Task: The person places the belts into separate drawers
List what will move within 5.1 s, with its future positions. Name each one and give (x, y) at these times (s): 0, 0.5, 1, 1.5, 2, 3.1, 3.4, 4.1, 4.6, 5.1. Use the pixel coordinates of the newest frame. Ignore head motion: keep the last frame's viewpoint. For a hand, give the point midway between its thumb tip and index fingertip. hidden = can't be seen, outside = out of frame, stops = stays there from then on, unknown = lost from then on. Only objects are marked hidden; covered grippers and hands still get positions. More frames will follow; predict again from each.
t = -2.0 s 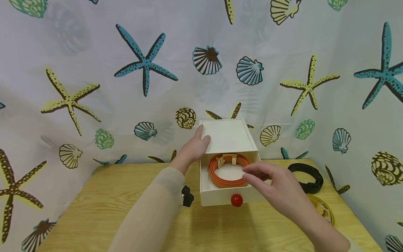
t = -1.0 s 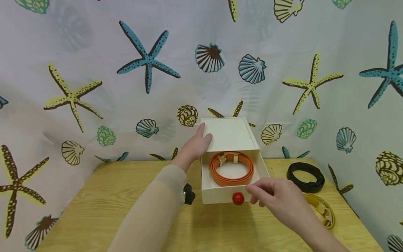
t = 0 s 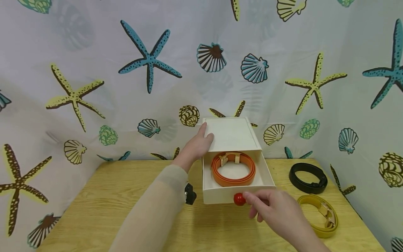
white drawer with red knob: (237, 186) (237, 186) (238, 186) (237, 184) (237, 182) (235, 174) (234, 171) (233, 165) (233, 162) (232, 161)
right hand: (230, 194) (226, 196) (226, 198) (225, 196) (224, 194) (222, 182) (220, 179) (219, 171) (219, 168) (219, 165)

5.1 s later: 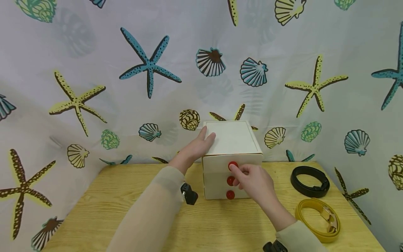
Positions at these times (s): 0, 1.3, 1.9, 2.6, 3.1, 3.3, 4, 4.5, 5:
right hand: (219, 168) (218, 167) (221, 167) (224, 173) (223, 177) (221, 178) (218, 178) stops

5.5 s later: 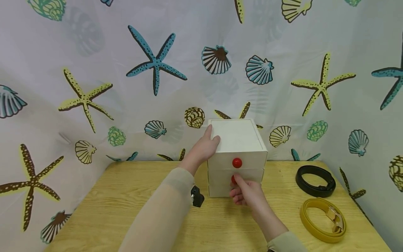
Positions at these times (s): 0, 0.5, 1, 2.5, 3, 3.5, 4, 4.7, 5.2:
white drawer with red knob: (234, 177) (234, 177) (234, 179) (236, 182) (237, 184) (237, 186) (237, 189) (238, 191) (239, 193)
right hand: (219, 175) (219, 175) (219, 176) (220, 185) (220, 188) (221, 191) (221, 193) (223, 197) (223, 200)

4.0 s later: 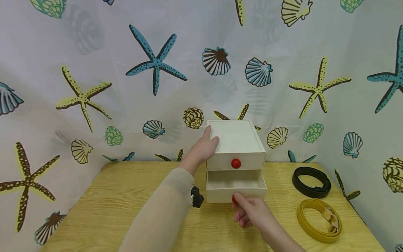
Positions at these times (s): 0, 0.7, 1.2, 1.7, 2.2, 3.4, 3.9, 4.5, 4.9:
white drawer with red knob: (236, 189) (237, 192) (238, 193) (238, 194) (238, 196) stops
right hand: (220, 194) (222, 197) (221, 200) (223, 202) (223, 204) (222, 207) (225, 206) (235, 206) (243, 208)

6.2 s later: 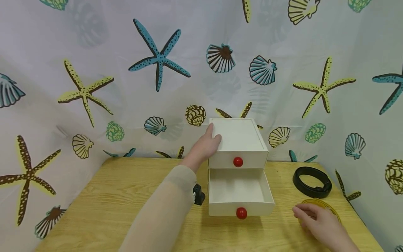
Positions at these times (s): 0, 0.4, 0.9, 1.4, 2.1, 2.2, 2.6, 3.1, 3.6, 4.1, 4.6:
coiled yellow belt: (320, 210) (320, 210) (320, 210) (320, 210) (320, 210) (320, 210) (320, 210) (318, 218) stops
right hand: (273, 198) (277, 198) (281, 200) (285, 206) (286, 213) (286, 214) (286, 217) stops

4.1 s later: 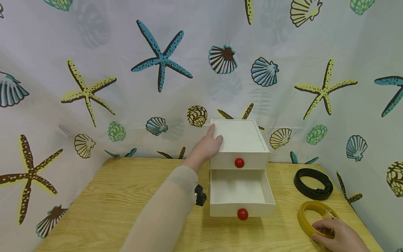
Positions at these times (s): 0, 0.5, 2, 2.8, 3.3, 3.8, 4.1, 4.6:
coiled yellow belt: (319, 220) (318, 220) (313, 204) (305, 194) (298, 188) (287, 186) (281, 186) (275, 187)
right hand: (288, 221) (287, 219) (285, 207) (277, 200) (271, 196) (264, 194) (258, 194) (254, 194)

